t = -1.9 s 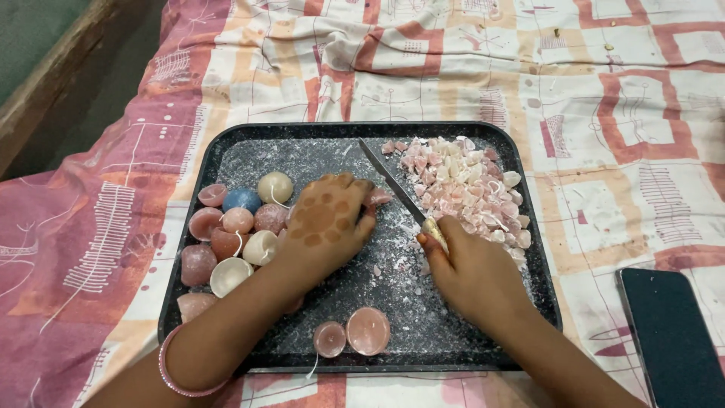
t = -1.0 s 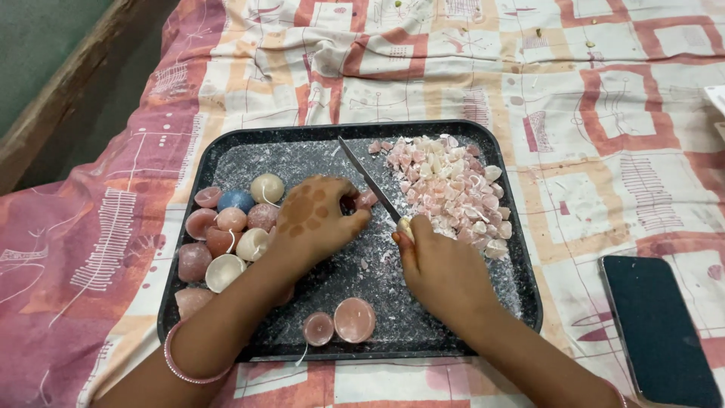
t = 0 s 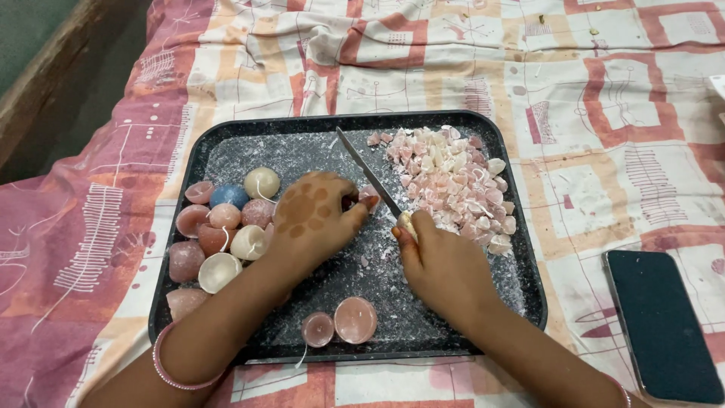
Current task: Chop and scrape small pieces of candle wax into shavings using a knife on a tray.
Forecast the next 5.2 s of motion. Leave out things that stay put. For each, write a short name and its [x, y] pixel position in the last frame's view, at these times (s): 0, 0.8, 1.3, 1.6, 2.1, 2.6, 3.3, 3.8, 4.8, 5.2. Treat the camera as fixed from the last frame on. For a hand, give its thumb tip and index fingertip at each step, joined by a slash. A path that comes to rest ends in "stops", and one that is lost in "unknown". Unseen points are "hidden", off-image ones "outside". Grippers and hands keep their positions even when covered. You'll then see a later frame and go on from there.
knife with cream handle: [384, 195] [383, 198] [382, 199] [381, 199] [382, 202] [388, 212] [387, 206] [382, 213] [386, 210] [394, 210]
small pink wax chunk: [368, 198] [361, 194] [362, 195] [361, 195] [365, 199] [365, 199] [365, 199] [365, 199] [365, 199] [344, 225]
left hand: [374, 203]/[351, 206] [364, 204]/[352, 188] [358, 205]/[353, 184] [358, 206]/[353, 180] [357, 115]/[322, 128] [405, 121]/[352, 113] [420, 126]/[362, 132] [417, 128]/[364, 145] [402, 132]/[374, 145] [345, 260]/[339, 211]
right hand: [402, 231]/[415, 231] [403, 235]/[417, 235] [400, 234]/[416, 235] [400, 235]/[417, 236] [399, 237]/[415, 239] [400, 240]/[416, 244] [402, 237]/[418, 239] [396, 244]/[414, 251] [400, 239]/[418, 245] [410, 243]/[427, 245]

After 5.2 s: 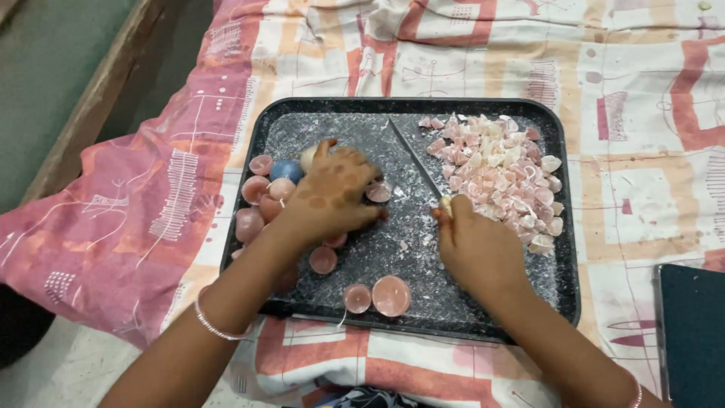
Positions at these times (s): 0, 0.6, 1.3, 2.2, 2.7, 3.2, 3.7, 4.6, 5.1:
small pink wax chunk: [378, 192] [409, 178] [413, 175] [416, 177] [415, 175] [414, 178] [412, 196] stops
left hand: [378, 222]/[377, 177] [405, 197]/[393, 169] [408, 189]/[404, 165] [412, 188]/[407, 164] [402, 189]/[408, 163] [416, 190]/[405, 168] [469, 96]/[424, 81] [469, 109]/[424, 128] [467, 106]/[426, 121]
right hand: [441, 214]/[458, 217] [438, 214]/[454, 221] [443, 217]/[457, 224] [444, 220]/[457, 226] [443, 216]/[457, 223] [441, 219]/[457, 229] stops

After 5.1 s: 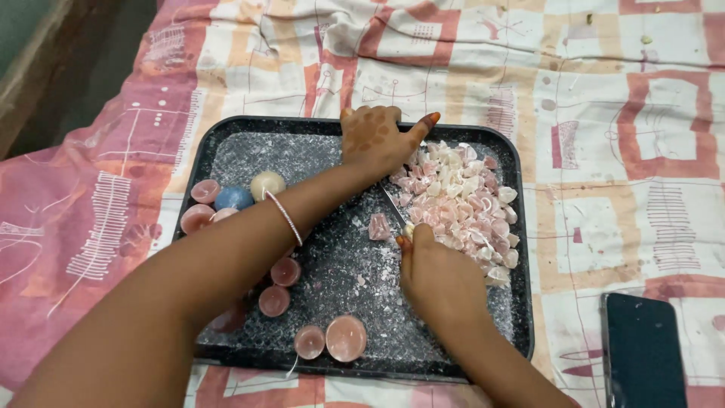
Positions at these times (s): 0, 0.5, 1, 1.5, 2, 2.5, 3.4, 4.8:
small pink wax chunk: [379, 227] [379, 227] [374, 202] [368, 203] [379, 207] [379, 207] [379, 207] [381, 189]
left hand: [440, 119]/[397, 130] [395, 145]/[365, 123] [371, 208]/[366, 187] [370, 206]/[363, 182] [423, 111]/[382, 95] [444, 125]/[390, 130] [439, 114]/[392, 135] [382, 195]/[392, 184]

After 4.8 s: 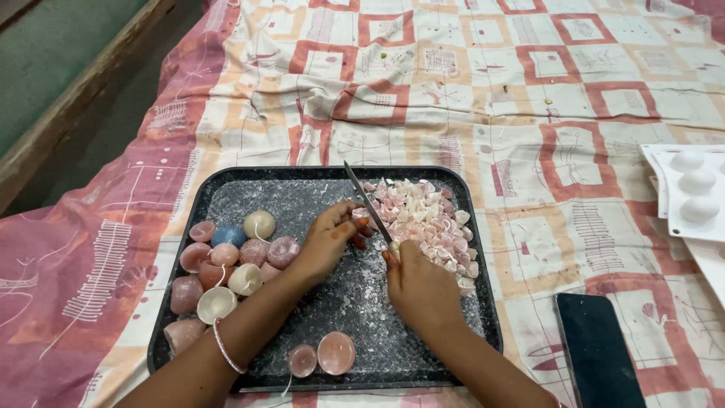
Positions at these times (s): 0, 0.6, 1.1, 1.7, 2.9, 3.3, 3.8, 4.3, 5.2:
knife with cream handle: [379, 224] [379, 221] [387, 211] [396, 212] [382, 211] [388, 210] [385, 210] stops
small pink wax chunk: [360, 214] [359, 213] [357, 214] [369, 227] [374, 234] [381, 233] [376, 235] [378, 233] [377, 228]
left hand: [362, 220]/[368, 213] [349, 218]/[366, 208] [348, 220]/[365, 207] [359, 222]/[377, 218] [368, 238]/[378, 223] [368, 236]/[380, 216] [379, 245]/[381, 226] [379, 242]/[383, 224] [373, 221]/[374, 226]
right hand: [388, 255]/[405, 262] [388, 255]/[404, 258] [389, 241]/[401, 244] [407, 238]/[402, 228] [392, 229]/[398, 242] [396, 230]/[398, 240] [396, 228]/[395, 235] [395, 230]/[394, 234] [385, 233]/[394, 233]

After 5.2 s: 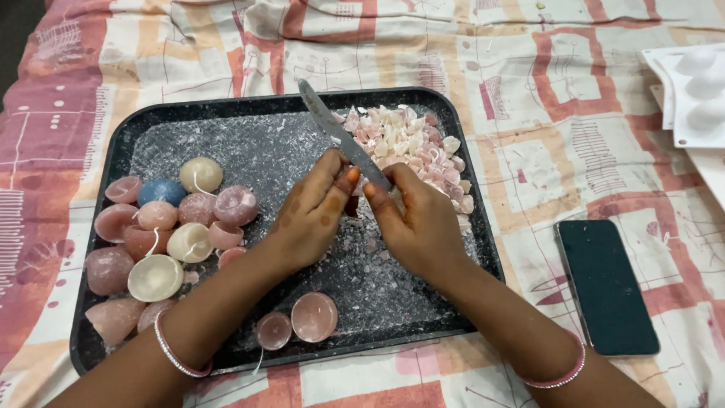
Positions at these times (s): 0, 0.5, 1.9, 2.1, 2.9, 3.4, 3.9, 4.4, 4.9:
knife with cream handle: [362, 162] [362, 172] [355, 185] [351, 182] [346, 199] [371, 173] [366, 180] [372, 175] [371, 168]
small pink wax chunk: [358, 182] [353, 190] [358, 208] [354, 207] [358, 226] [356, 195] [356, 197] [354, 191] [365, 198]
left hand: [351, 174]/[353, 180] [342, 175]/[354, 168] [372, 209]/[362, 199] [367, 204]/[357, 202] [372, 218]/[352, 250] [341, 178]/[353, 199] [349, 185]/[362, 186] [361, 196]/[360, 174] [369, 207]/[365, 181]
right hand: [368, 188]/[379, 187] [348, 207]/[379, 197] [366, 232]/[383, 211] [362, 226]/[383, 216] [353, 241]/[376, 219] [352, 217]/[399, 210] [348, 223]/[392, 208] [359, 210]/[396, 204] [366, 212]/[396, 205]

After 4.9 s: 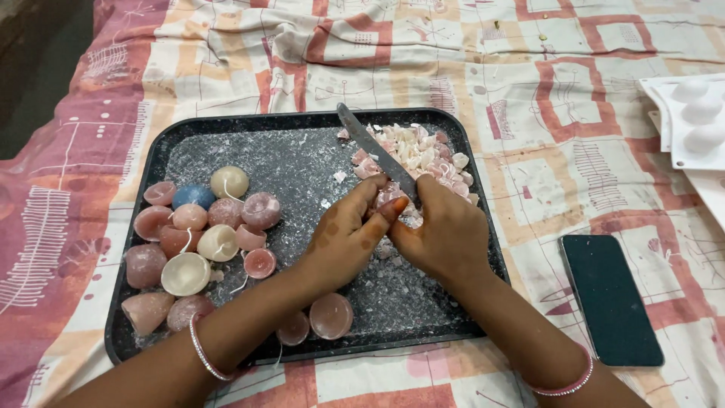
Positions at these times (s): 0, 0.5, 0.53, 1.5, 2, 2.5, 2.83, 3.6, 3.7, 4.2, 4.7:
knife with cream handle: [395, 169] [393, 172] [392, 170] [387, 166] [381, 178] [377, 182] [389, 170] [382, 169] [382, 164] [380, 173] [383, 171]
left hand: [394, 206]/[388, 183] [399, 211]/[396, 190] [398, 211]/[396, 190] [400, 198]/[396, 186] [399, 206]/[401, 196] [399, 210]/[400, 197] [396, 202]/[394, 189] [392, 204]/[388, 200] [392, 200]/[385, 197] [392, 201]/[389, 189] [391, 203]/[389, 195]
right hand: [390, 212]/[419, 205] [397, 221]/[418, 206] [397, 221]/[418, 206] [391, 210]/[412, 197] [384, 219]/[406, 202] [385, 226]/[400, 197] [392, 215]/[414, 206] stops

